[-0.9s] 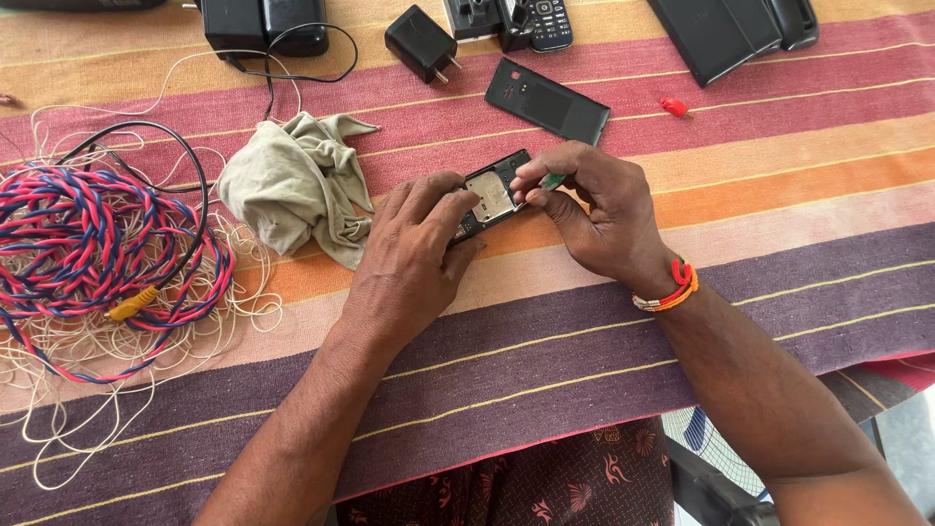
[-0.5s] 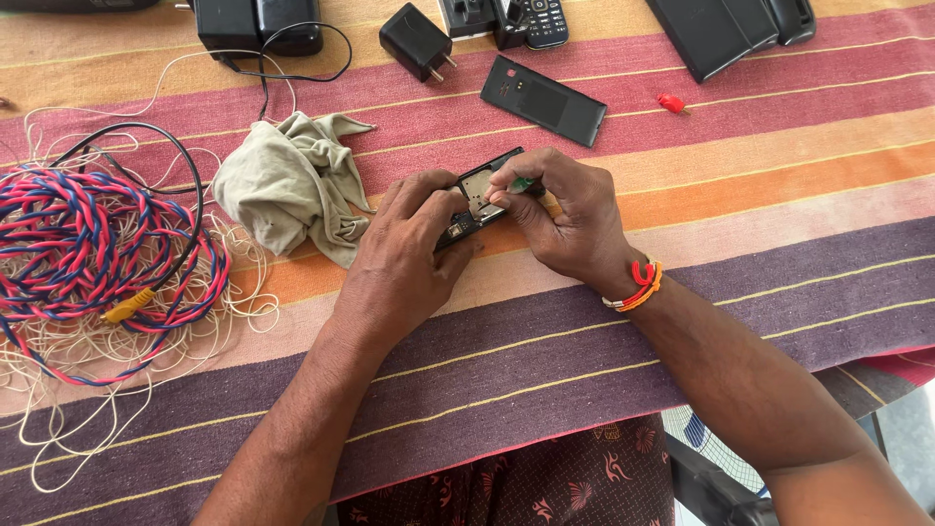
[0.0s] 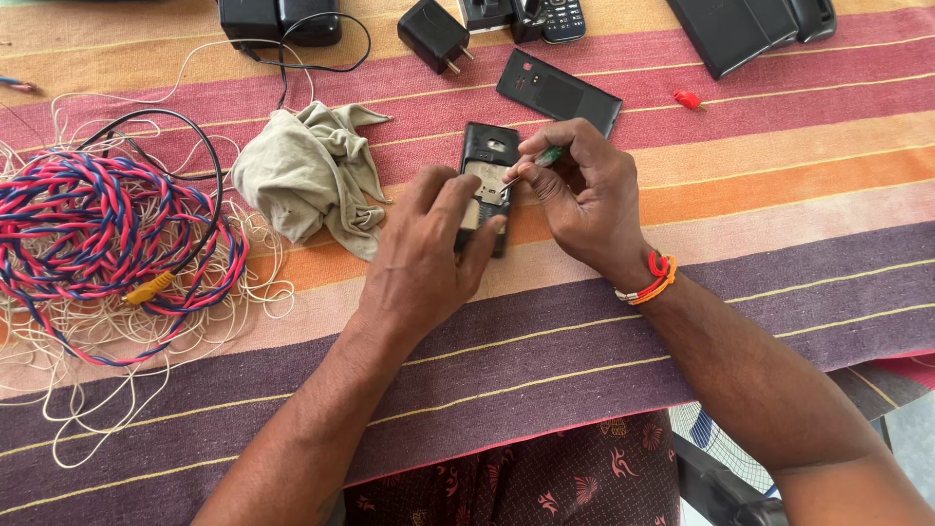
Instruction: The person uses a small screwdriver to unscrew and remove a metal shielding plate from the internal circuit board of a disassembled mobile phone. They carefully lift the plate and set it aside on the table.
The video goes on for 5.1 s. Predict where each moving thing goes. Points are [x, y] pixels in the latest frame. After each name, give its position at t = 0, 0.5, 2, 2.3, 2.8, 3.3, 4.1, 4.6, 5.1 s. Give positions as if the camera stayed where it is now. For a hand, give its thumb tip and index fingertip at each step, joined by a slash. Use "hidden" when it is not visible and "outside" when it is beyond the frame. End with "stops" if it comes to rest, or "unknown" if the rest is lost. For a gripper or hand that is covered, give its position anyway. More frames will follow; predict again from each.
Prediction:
black phone with exposed circuit board: [486, 190] [507, 194] [506, 226] [509, 227] [500, 230] [506, 225] [510, 225] [497, 226] [497, 227]
small green-handled screwdriver: [538, 162] [571, 154] [542, 203] [540, 202] [534, 199] [527, 196] [541, 191] hidden hidden
left hand: [499, 223]/[475, 183] [483, 240]/[493, 185] [501, 270]/[504, 227] [503, 273]/[505, 229] [491, 271]/[498, 230] [497, 263]/[501, 229] [504, 267]/[506, 228] [487, 268]/[499, 227] [494, 262]/[500, 227]
right hand: [522, 164]/[529, 147] [547, 160]/[560, 150] [541, 212]/[536, 199] [538, 209]/[537, 198] [536, 222]/[526, 211] [547, 197]/[534, 188] [534, 193]/[531, 180] [519, 205]/[512, 199] [511, 206]/[504, 199]

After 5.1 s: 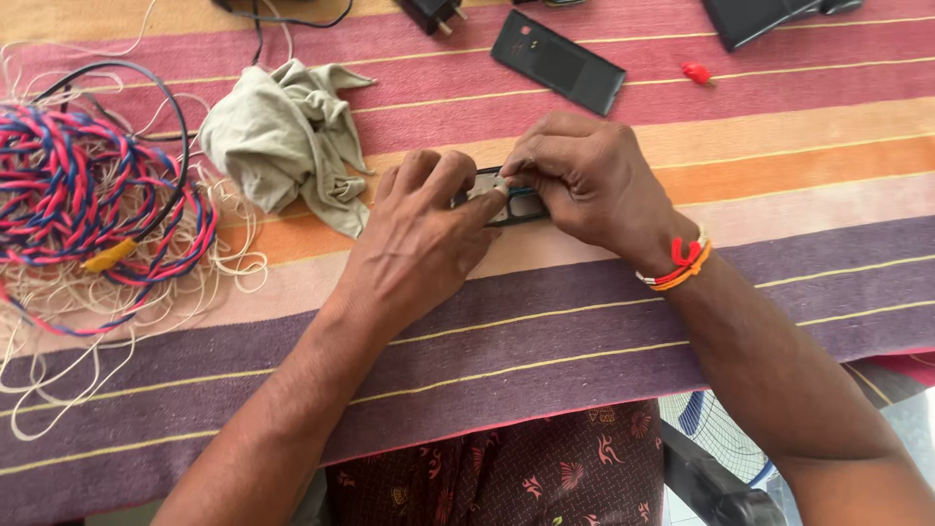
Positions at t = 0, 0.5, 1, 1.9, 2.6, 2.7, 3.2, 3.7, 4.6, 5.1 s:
black phone with exposed circuit board: [501, 197] [497, 196] [498, 196] [500, 189] [504, 191] [509, 193] [510, 177] stops
small green-handled screwdriver: hidden hidden [534, 171] [537, 160] [594, 111] [600, 110] [581, 143] [568, 150] [587, 148] [583, 143]
left hand: [496, 234]/[504, 197] [489, 238]/[491, 206] [479, 239]/[489, 207] [481, 237]/[486, 209] [484, 241]/[485, 158] [479, 240]/[470, 140] [457, 194]/[477, 143] [457, 180]/[453, 146] [494, 213]/[472, 132] [506, 236]/[496, 149]
right hand: [517, 175]/[510, 167] [516, 173]/[510, 162] [533, 169]/[532, 165] [540, 156]/[530, 151] [573, 110]/[581, 116] [583, 113]/[590, 111] [581, 135]/[573, 135] [566, 146]/[555, 141] stops

